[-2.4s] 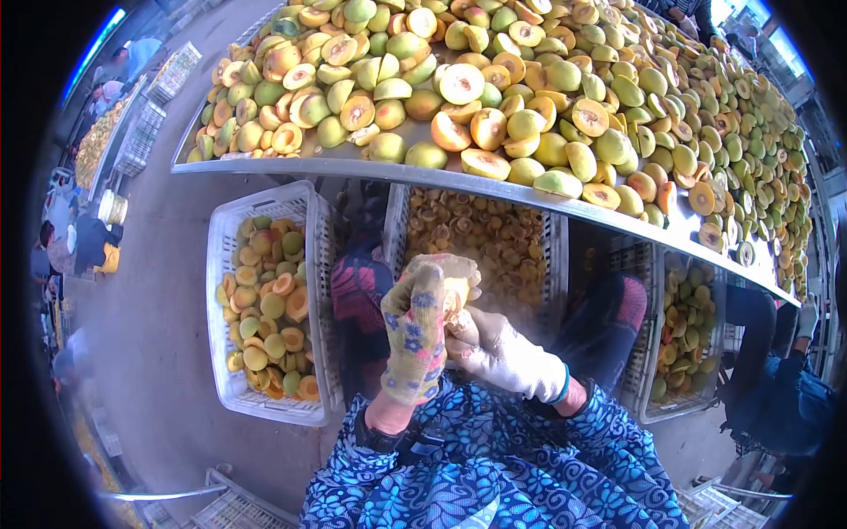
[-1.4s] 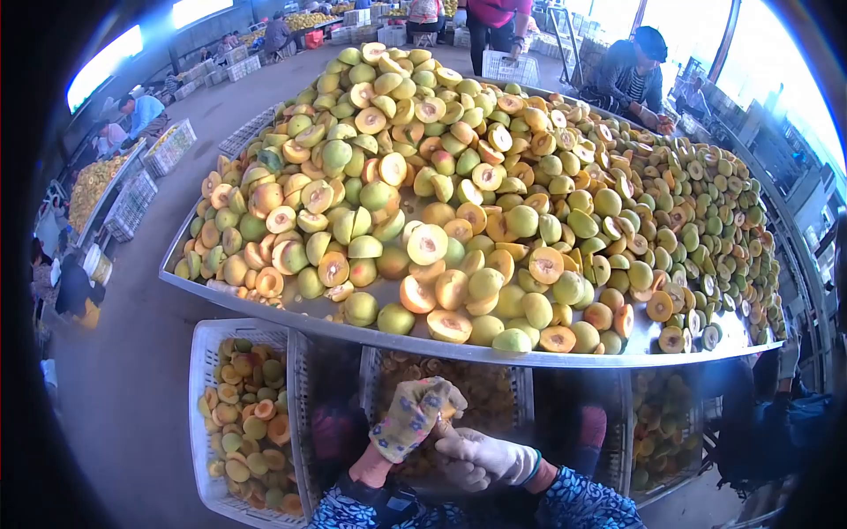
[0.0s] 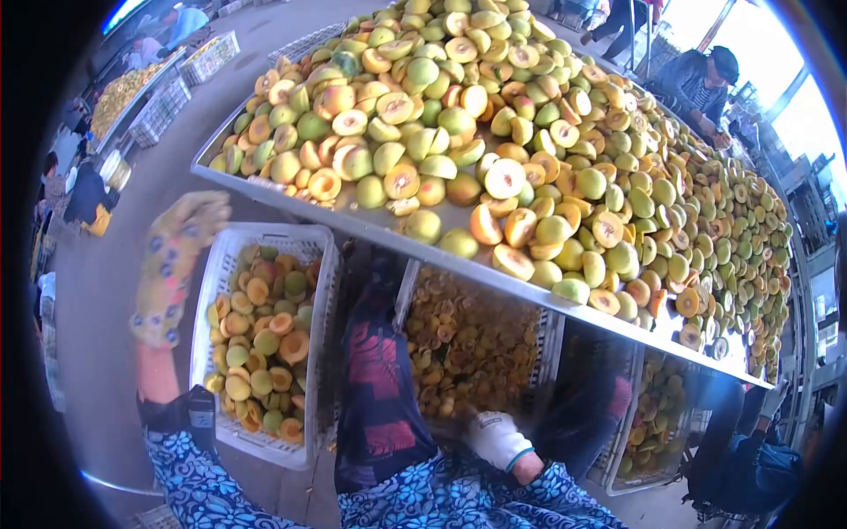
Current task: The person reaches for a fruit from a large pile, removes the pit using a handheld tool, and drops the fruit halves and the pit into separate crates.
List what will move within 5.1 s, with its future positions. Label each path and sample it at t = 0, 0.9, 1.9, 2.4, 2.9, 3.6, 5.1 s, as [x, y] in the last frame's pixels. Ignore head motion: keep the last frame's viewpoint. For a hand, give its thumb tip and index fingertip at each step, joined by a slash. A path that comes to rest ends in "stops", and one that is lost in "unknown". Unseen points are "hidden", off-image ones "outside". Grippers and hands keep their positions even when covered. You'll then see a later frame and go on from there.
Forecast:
pitting tool with metal loop: hidden [516, 394] [471, 417] [493, 427] [480, 393] [478, 387] [490, 406]
orange peach half: [484, 225] [458, 380] [464, 400] [479, 416] [317, 323] hidden hidden
pale yellow peach half: [504, 179] [504, 179] [504, 179] [504, 179] [504, 179] hidden [492, 377]
left hand: [224, 216]/[230, 201] [482, 365]/[480, 344] [441, 381]/[471, 370] [508, 394]/[512, 388] [321, 295]/[311, 270] [513, 188]/[516, 159] [490, 352]/[504, 354]
right hand: [459, 433]/[466, 418] [526, 413]/[498, 427] [460, 441]/[458, 427] [488, 451]/[485, 452] [478, 417]/[484, 410] [477, 409]/[489, 399] [481, 431]/[472, 427]

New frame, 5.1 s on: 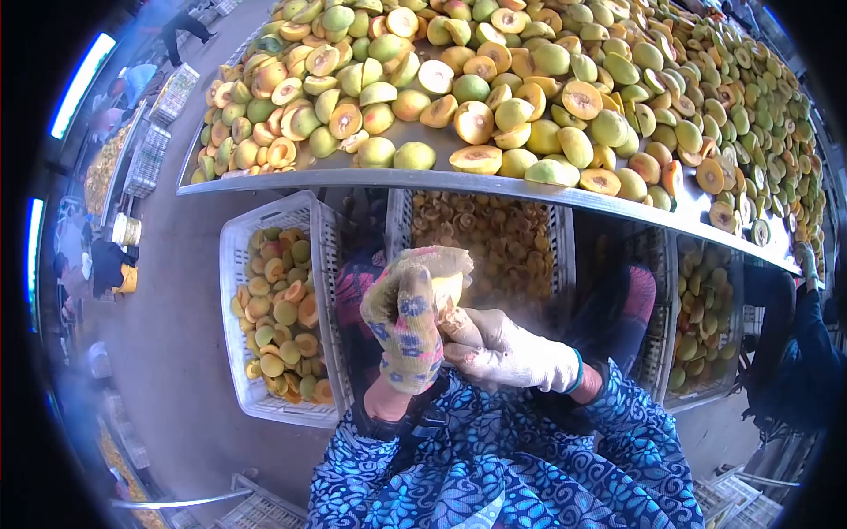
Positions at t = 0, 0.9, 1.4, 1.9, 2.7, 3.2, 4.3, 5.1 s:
pitting tool with metal loop: [457, 324] [467, 309] [443, 331] [412, 335] [463, 322] [484, 300] [431, 313] [450, 329]
pale yellow peach half: [446, 288] [470, 284] [449, 288] [426, 293] hidden hidden hidden hidden
yellow-orange peach half: [438, 111] [438, 111] [438, 111] [438, 111] [438, 111] [424, 103] [405, 289] [428, 303]
left hand: [415, 258]/[450, 259] [486, 254]/[484, 277] [472, 287]/[466, 297] [367, 238]/[431, 253] [395, 123]/[388, 95] [430, 101]/[427, 83] [374, 273]/[378, 247] [431, 279]/[450, 284]
right hand: [444, 355]/[445, 352] [466, 333]/[487, 360] [442, 352]/[461, 374] [441, 363]/[442, 383] [463, 346]/[473, 323] [481, 325]/[481, 308] [417, 346]/[436, 332] [436, 364]/[438, 359]

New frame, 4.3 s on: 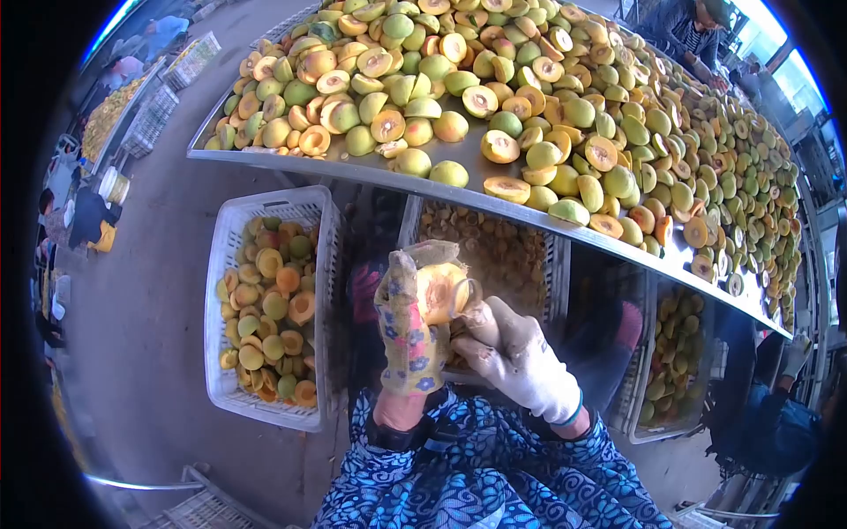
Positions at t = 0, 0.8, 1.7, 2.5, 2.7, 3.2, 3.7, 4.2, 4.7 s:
pitting tool with metal loop: [476, 313] [482, 333] hidden [503, 315] [516, 310] [485, 328] [486, 325] [481, 333] [487, 334]
yellow-orange peach half: [441, 292] [479, 304] hidden hidden hidden hidden hidden hidden hidden
blushed yellow peach half: [499, 145] [499, 145] [499, 145] [502, 146] [454, 206] [476, 304] [485, 298] [486, 302] [487, 306]
left hand: [417, 272]/[418, 249] [491, 279]/[499, 288] [252, 223]/[238, 201] [510, 133]/[509, 116] [402, 150]/[462, 155] [439, 280]/[479, 271] [476, 268]/[492, 280] [492, 266]/[489, 279] [483, 261]/[498, 285]
right hand: [461, 342]/[477, 332] [470, 362]/[464, 361] [480, 376]/[481, 364] [498, 336]/[501, 326] [505, 335]/[505, 321] [469, 356]/[473, 343] [475, 350]/[473, 337] [467, 346]/[461, 340] [479, 349]/[476, 342]

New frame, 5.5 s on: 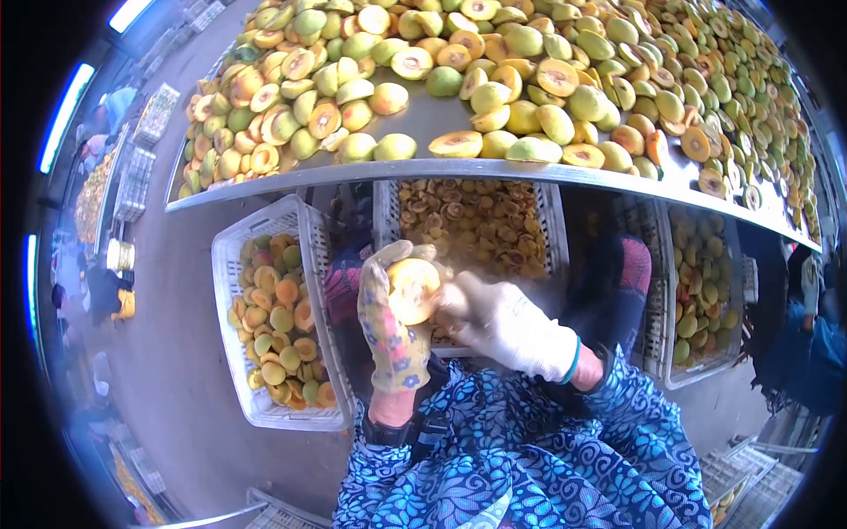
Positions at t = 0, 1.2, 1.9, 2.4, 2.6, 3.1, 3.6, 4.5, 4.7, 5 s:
pitting tool with metal loop: [450, 298] [453, 281] [445, 312] [398, 325] [366, 323] [383, 262] [418, 275] [480, 298] [457, 303] [441, 327]
blushed yellow peach half: [412, 290] [424, 260] [433, 278] [374, 294] [346, 291] [263, 262] hidden hidden hidden hidden
yellow peach half: [412, 62] [412, 62] [412, 62] [412, 62] [412, 62] [412, 62] [412, 62] [398, 113] [404, 236] [409, 312]
left hand: [367, 272]/[410, 251] [439, 235]/[444, 222] [404, 246]/[444, 263] [336, 254]/[390, 267] [314, 246]/[359, 257] [232, 246]/[253, 239] [248, 107]/[245, 85] [411, 89]/[398, 83] [394, 203]/[395, 181] [351, 297]/[402, 266]
right hand: [443, 326]/[451, 315] [439, 299]/[432, 291] [443, 341]/[457, 355] [398, 344]/[427, 368] [375, 341]/[401, 365] [383, 303]/[386, 295] [452, 352]/[459, 339] [472, 324]/[475, 318] [441, 343]/[455, 326] [426, 359]/[437, 336]

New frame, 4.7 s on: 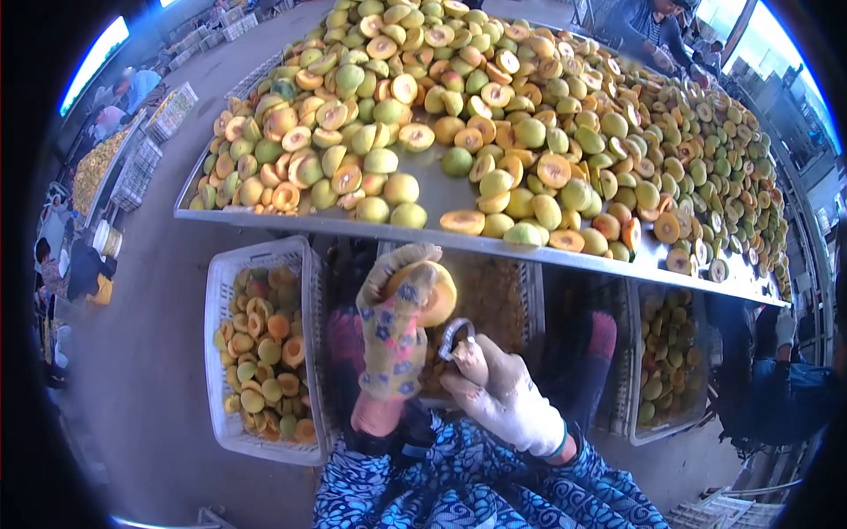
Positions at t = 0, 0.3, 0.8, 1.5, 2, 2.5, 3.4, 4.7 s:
pitting tool with metal loop: [464, 349] [447, 368] [450, 357] [465, 340] [438, 344] [429, 353] hidden [424, 359]
yellow peach half: [426, 294] [428, 352] [436, 341] [460, 308] [444, 317] [427, 327] hidden hidden
yellow-green blushed peach half: [401, 189] [401, 189] [401, 189] [401, 189] [401, 189] [401, 189] [401, 189] [399, 331]
left hand: [428, 267]/[427, 250] [392, 333]/[428, 316] [419, 311]/[438, 313] [455, 289]/[458, 282] [458, 300]/[452, 312] [424, 292]/[445, 310] [270, 290]/[254, 278] [341, 294]/[402, 295]
right hand: [450, 379]/[460, 368] [433, 393]/[442, 376] [441, 377]/[438, 360] [457, 359]/[468, 380] [442, 361]/[452, 379] [440, 368]/[445, 387] [474, 398]/[476, 383] [413, 388]/[423, 370]

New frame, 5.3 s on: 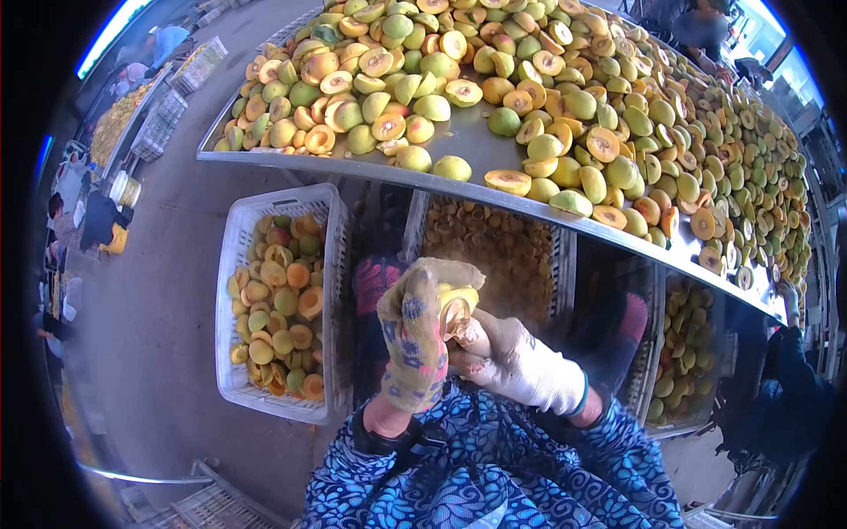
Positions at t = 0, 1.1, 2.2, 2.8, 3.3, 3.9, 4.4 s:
pitting tool with metal loop: [468, 332] [473, 326] [484, 323] [469, 329] [480, 330] [518, 296] [482, 303]
yellow-green blushed peach half: [457, 305] [476, 292] [310, 252] hidden hidden hidden hidden
pale green peach half: [431, 108] [431, 108] [431, 108] [449, 108] [455, 124] [432, 177] [446, 278]
left hand: [424, 269]/[463, 277] [461, 256]/[481, 273] [304, 213]/[314, 216] [451, 118]/[453, 95] [460, 125]/[458, 102] [384, 124]/[452, 119] [414, 251]/[462, 231]
right hand: [453, 359]/[451, 336] [465, 347]/[446, 341] [478, 343]/[484, 330] [472, 349]/[477, 332] [478, 353]/[491, 341] [506, 323]/[505, 311] [461, 338]/[458, 316]

